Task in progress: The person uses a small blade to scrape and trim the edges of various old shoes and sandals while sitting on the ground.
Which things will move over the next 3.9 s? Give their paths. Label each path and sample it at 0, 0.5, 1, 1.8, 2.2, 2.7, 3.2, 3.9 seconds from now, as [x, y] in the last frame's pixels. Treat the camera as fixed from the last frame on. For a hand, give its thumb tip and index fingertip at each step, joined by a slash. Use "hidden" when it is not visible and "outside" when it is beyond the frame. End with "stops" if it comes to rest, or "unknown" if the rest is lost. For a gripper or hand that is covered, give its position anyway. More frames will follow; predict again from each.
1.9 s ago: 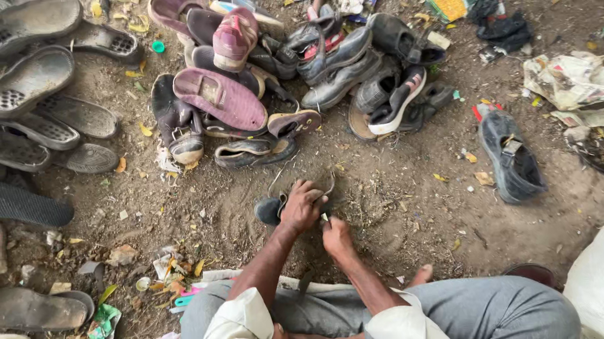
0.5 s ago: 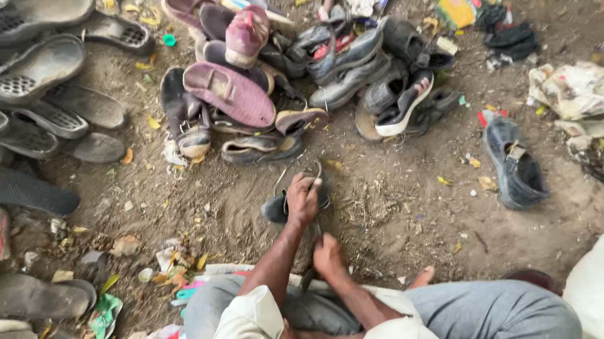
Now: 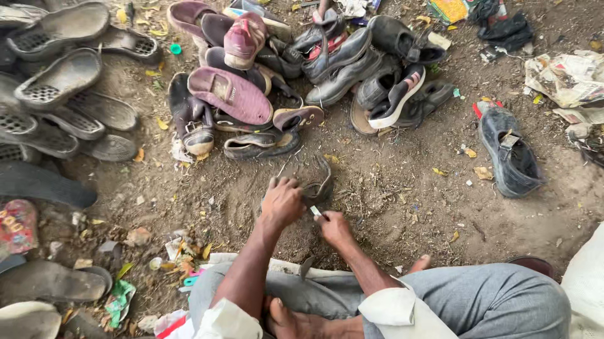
red-handled utility knife: [316, 213] [324, 209] [320, 208] [322, 220] [318, 233] [318, 236] [317, 224] [323, 230]
left hand: [302, 205]/[298, 195] [320, 197]/[311, 194] [316, 190]/[312, 187] [312, 183]/[308, 181] [312, 182]/[309, 183] [310, 179]/[306, 180] [321, 190]/[305, 177] [318, 185]/[312, 169]
right hand: [317, 219]/[319, 228] [323, 212]/[325, 218] [325, 215]/[330, 223] [324, 231]/[332, 238] [320, 237]/[325, 242] [320, 245]/[323, 255] [319, 227]/[319, 235] [324, 232]/[324, 243]

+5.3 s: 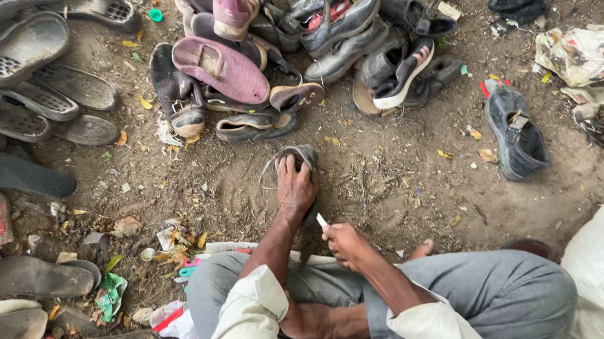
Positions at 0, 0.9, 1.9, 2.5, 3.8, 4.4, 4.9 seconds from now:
red-handled utility knife: [323, 222] [334, 205] [326, 207] [331, 232] [332, 195] [325, 209] [321, 200]
small black shoe with dark sole: [303, 184] [298, 179] [286, 182] [284, 184] [293, 186] stops
left hand: [313, 170]/[304, 161] [306, 162]/[275, 158] [321, 185]/[314, 185] [319, 180]/[313, 181] [318, 170]/[313, 168] [313, 162]/[308, 164] [296, 157]/[295, 161]
right hand: [324, 227]/[324, 237] [339, 212]/[339, 217] [323, 207]/[331, 217] [332, 236]/[335, 239] [334, 202]/[339, 208] [329, 216]/[331, 219] [327, 213]/[327, 216]

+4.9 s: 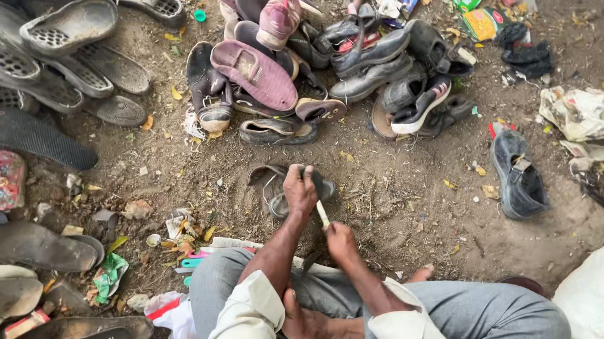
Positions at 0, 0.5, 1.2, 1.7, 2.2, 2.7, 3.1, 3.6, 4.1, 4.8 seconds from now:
red-handled utility knife: [323, 216] [332, 204] [324, 211] [329, 227] [329, 218] [343, 228] [358, 234] [357, 218] [397, 229] outside
small black shoe with dark sole: [299, 194] [308, 200] [311, 198] [312, 201] [312, 197] [309, 238] [336, 252] stops
black shoe upper piece: hidden hidden hidden hidden hidden [288, 187] [262, 206] [317, 214] [314, 209] [195, 163]
left hand: [308, 170]/[306, 174] [327, 179]/[320, 169] [321, 172]/[315, 171] [320, 170]/[314, 171] [318, 169]/[312, 170] [317, 165]/[312, 162] [305, 174]/[312, 155] [332, 258]/[331, 229] [310, 234]/[300, 222] [167, 195]/[166, 183]
right hand: [328, 229]/[327, 232] [336, 213]/[335, 218] [328, 218]/[332, 225] [329, 228]/[334, 237] [332, 226]/[335, 233] [350, 251]/[351, 252] [356, 256]/[367, 251] [356, 230]/[357, 236] [391, 241]/[393, 241] outside

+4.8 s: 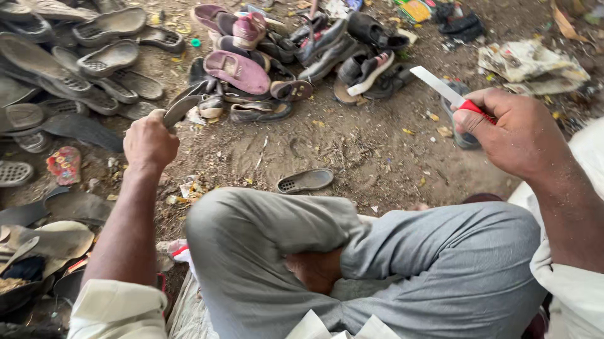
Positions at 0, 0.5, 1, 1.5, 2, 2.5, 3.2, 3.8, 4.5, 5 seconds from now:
red-handled utility knife: [453, 95] [349, 122] [322, 133] [303, 141] [333, 119] [338, 118] [343, 116] [323, 116] [334, 108] [336, 123]
small black shoe with dark sole: [306, 181] [306, 181] [306, 181] [300, 164] outside hidden hidden hidden hidden hidden
dusty black strap shoe: [324, 40] [324, 40] [324, 40] [324, 40] [324, 40] [322, 28] [305, 116] [315, 118] [315, 120] [309, 157]
black cloth scrap: hidden hidden hidden hidden hidden hidden hidden hidden [306, 115] [282, 119]
left hand: [166, 128]/[165, 122] [78, 238]/[77, 229] [229, 127]/[218, 116] [280, 180]/[278, 175] [175, 90]/[165, 93] [316, 33]/[306, 19] [307, 130]/[310, 129] [311, 128]/[310, 121] [303, 109]/[306, 113] [269, 106]/[272, 112]
right hand: [456, 118]/[457, 113] [351, 128]/[352, 120] [301, 178]/[296, 170] [310, 152]/[320, 143] [327, 125]/[338, 121] [332, 154]/[323, 150] [360, 123]/[357, 129] [336, 124]/[337, 128] [330, 118]/[338, 116] [331, 135]/[339, 134]

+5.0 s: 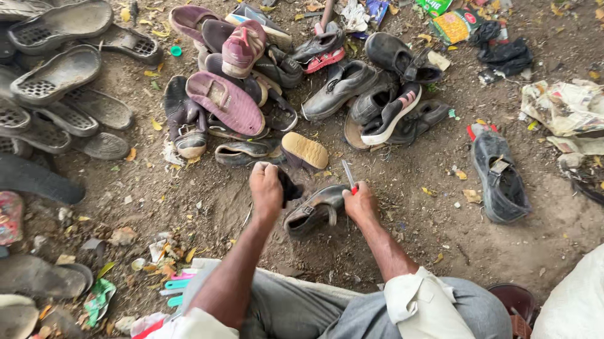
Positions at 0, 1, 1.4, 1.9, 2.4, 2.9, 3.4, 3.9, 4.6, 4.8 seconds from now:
red-handled utility knife: [350, 177] [346, 213] [333, 211] [334, 214] [335, 217] [336, 220] hidden hidden hidden hidden
dusty black strap shoe: [316, 209] [326, 201] [332, 197] [330, 196] [332, 195] [333, 194] [329, 190] [328, 187] [322, 195] [325, 195]
left hand: [273, 170]/[277, 176] [323, 218]/[322, 199] [330, 215]/[325, 212] [326, 212]/[329, 207] [329, 211]/[325, 206] [332, 206]/[324, 201] [328, 200]/[320, 199] [329, 198]/[321, 200] [321, 207]/[323, 205] [333, 209]/[331, 206]
right hand: [344, 192]/[354, 189] [353, 223]/[358, 226] [341, 212]/[339, 218] [344, 225]/[346, 241] [346, 235]/[347, 232] [337, 225]/[331, 229] [330, 227]/[326, 229] [322, 232]/[320, 235] [324, 235]/[325, 241] [334, 237]/[337, 239]

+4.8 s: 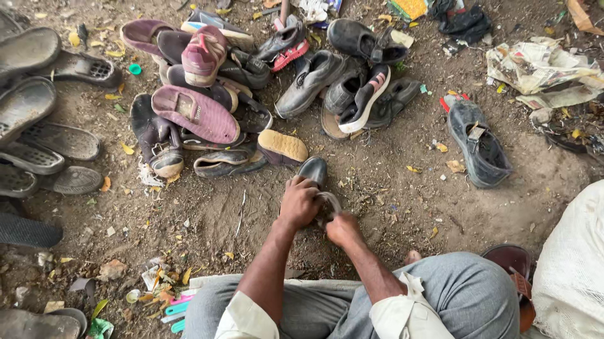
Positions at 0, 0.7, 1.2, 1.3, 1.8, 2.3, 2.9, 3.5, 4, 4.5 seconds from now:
red-handled utility knife: hidden [315, 227] [311, 234] [310, 233] [310, 227] [324, 213] hidden hidden [342, 184] [349, 203]
dusty black strap shoe: [310, 186] [308, 177] [308, 178] [307, 177] [310, 176] [319, 169] [311, 170] [295, 193] [291, 188] [292, 187]
left hand: [319, 198]/[317, 195] [320, 184]/[320, 182] [314, 177]/[318, 180] [312, 177]/[317, 177] [305, 173]/[309, 179] [318, 211]/[323, 207] [346, 193]/[342, 191] [339, 192]/[334, 184] [330, 175]/[326, 168] [334, 178]/[330, 172]
right hand: [326, 225]/[329, 227] [315, 237]/[312, 241] [311, 242]/[306, 248] [310, 245]/[305, 251] [308, 239]/[302, 246] [324, 219]/[318, 228] [351, 194]/[350, 199] [349, 191]/[347, 196] [343, 185]/[349, 196] [358, 207]/[362, 215]

